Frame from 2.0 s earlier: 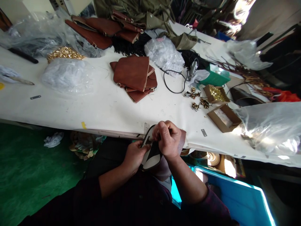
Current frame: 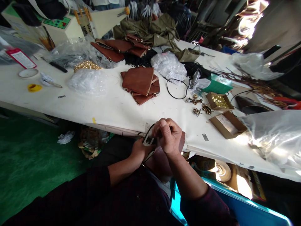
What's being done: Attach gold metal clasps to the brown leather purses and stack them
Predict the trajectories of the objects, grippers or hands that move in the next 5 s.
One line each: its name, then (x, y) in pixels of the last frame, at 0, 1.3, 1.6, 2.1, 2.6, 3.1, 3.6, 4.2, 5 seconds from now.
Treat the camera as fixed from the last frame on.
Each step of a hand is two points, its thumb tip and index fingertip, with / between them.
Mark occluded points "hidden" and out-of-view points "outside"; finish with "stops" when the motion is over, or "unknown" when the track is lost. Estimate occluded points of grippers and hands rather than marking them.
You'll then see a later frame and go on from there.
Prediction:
brown leather purse: (160, 158) (150, 145) (148, 153) (145, 144) (144, 141) (140, 144) (133, 144) (133, 145) (131, 149)
tape-wrapped hand tool: (154, 137) (185, 118) stops
strip of pale tape: hidden hidden (196, 157) (195, 156) (193, 157) (155, 137) (144, 135) hidden hidden
left hand: (157, 145)/(152, 144) (145, 141)/(143, 137) (147, 145)/(145, 141) (151, 138)/(149, 137) (149, 137)/(151, 134) (149, 137)/(154, 133) (143, 135)/(149, 132) (143, 141)/(142, 138) (147, 142)/(143, 142)
right hand: (162, 121)/(163, 133) (202, 137)/(199, 139) (199, 156)/(196, 157) (197, 157)/(193, 159) (198, 157)/(194, 158) (159, 138)/(160, 142) (148, 136)/(150, 138) (147, 136)/(148, 137) (149, 141)/(151, 143)

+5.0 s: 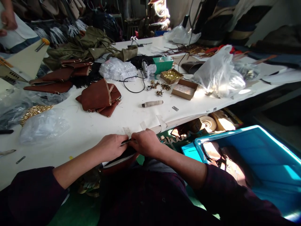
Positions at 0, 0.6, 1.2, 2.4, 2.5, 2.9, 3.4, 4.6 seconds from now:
brown leather purse: (120, 159) (141, 158) (170, 157) (212, 153) stops
brown leather purse with zipper: (95, 95) (95, 95) (95, 95) (95, 95) (95, 95) (95, 96) (106, 108) (110, 131)
gold metal clasp: hidden hidden hidden (159, 93) (159, 93) (159, 93) (159, 93) (145, 118)
left hand: (128, 144)/(127, 147) (130, 152)/(129, 155) (148, 141)/(144, 144) (103, 109)/(102, 102) (103, 108)/(103, 103) (106, 107)/(106, 102) (113, 113)/(123, 107) (88, 128)/(93, 121)
right hand: (130, 142)/(134, 142) (174, 127)/(176, 134) (185, 131)/(180, 129) (193, 133)/(191, 136) (182, 126)/(181, 127) (163, 100)/(163, 101) (164, 95)/(164, 91) (148, 111)/(147, 115)

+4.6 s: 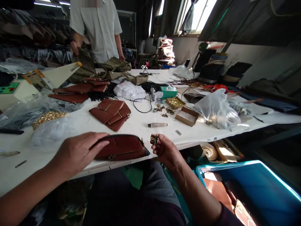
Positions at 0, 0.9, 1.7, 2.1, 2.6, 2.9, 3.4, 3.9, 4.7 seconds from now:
gold metal clasp: (154, 139) (138, 150) (136, 160) (139, 158) (144, 155) (141, 150) (142, 143) (148, 143) (144, 153)
left hand: (107, 143)/(109, 136) (139, 154)/(137, 142) (139, 163)/(138, 145) (140, 162)/(139, 151) (142, 152)/(141, 151) (140, 146)/(138, 147) (140, 140)/(137, 143) (149, 138)/(142, 143) (144, 147)/(140, 149)
right hand: (159, 134)/(156, 137) (146, 144)/(139, 149) (138, 155)/(135, 156) (140, 152)/(140, 157) (139, 154)/(140, 157) (139, 150)/(138, 152) (146, 148)/(143, 143) (157, 143)/(150, 141) (155, 150)/(154, 156)

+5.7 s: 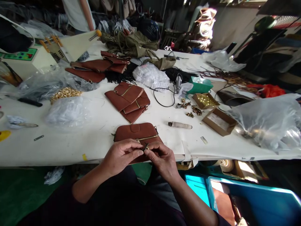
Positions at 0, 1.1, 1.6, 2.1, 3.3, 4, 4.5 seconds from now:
brown leather purse with zipper: (137, 139) (136, 147) (137, 149) (140, 159) (150, 195) (152, 191) (148, 185)
gold metal clasp: (146, 148) (139, 129) (139, 132) (151, 151) (171, 184) (168, 187) (161, 191)
left hand: (142, 151)/(144, 147) (129, 130)/(129, 126) (133, 131)/(137, 131) (142, 148)/(152, 143) (163, 187)/(162, 183) (163, 197)/(170, 184) (156, 188)/(161, 181)
right hand: (145, 150)/(148, 152) (138, 130)/(139, 132) (139, 132)/(140, 135) (150, 154)/(151, 157) (171, 191)/(172, 195) (168, 191)/(171, 197) (168, 194)/(167, 183)

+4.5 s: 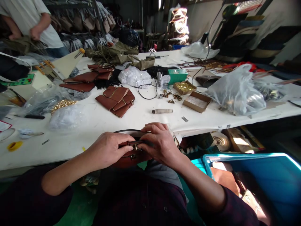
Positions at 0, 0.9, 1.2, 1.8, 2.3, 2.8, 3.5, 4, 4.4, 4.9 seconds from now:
brown leather purse with zipper: (132, 151) (123, 156) (123, 157) (123, 151) (109, 133) (122, 144) (123, 139) (120, 140) stops
gold metal clasp: (135, 147) (126, 137) (126, 136) (126, 135) hidden hidden hidden hidden hidden hidden
small metal backing plate: (185, 119) (185, 119) (185, 119) (185, 119) (185, 119) (185, 119) (185, 119) (184, 119) (183, 119) (142, 142)
left hand: (132, 146)/(137, 143) (125, 141)/(129, 137) (125, 141)/(129, 136) (124, 138)/(128, 133) (114, 144)/(117, 139) (138, 169)/(133, 160) (138, 155)/(139, 143) (137, 155)/(138, 144) (136, 156)/(136, 144) (136, 156)/(136, 144)
right hand: (139, 146)/(139, 141) (126, 137)/(130, 142) (125, 136)/(129, 142) (126, 135)/(130, 136) (118, 135)/(121, 136) (140, 143)/(140, 147) (141, 139)/(142, 145) (184, 119)/(186, 118) (181, 119)/(184, 121) (140, 137)/(140, 141)

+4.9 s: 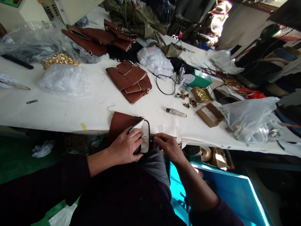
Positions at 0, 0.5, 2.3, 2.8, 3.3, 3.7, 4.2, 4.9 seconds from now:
brown leather purse with zipper: (128, 131) (128, 130) (127, 127) (128, 131) (154, 156) (169, 162) (158, 146) (157, 149)
tape-wrapped hand tool: (176, 112) (176, 112) hidden (171, 143) (173, 138) (151, 134) (141, 125) (144, 113)
small metal backing plate: (152, 140) (146, 136) hidden (146, 140) (163, 143) hidden hidden (144, 136)
left hand: (143, 153)/(145, 140) (143, 153)/(145, 141) (143, 152)/(145, 138) (144, 154)/(145, 139) (155, 176)/(155, 157) (157, 161)/(153, 170) (154, 166)/(153, 150) (148, 148)/(153, 144)
right hand: (155, 137)/(153, 139) (148, 138)/(146, 137) unknown

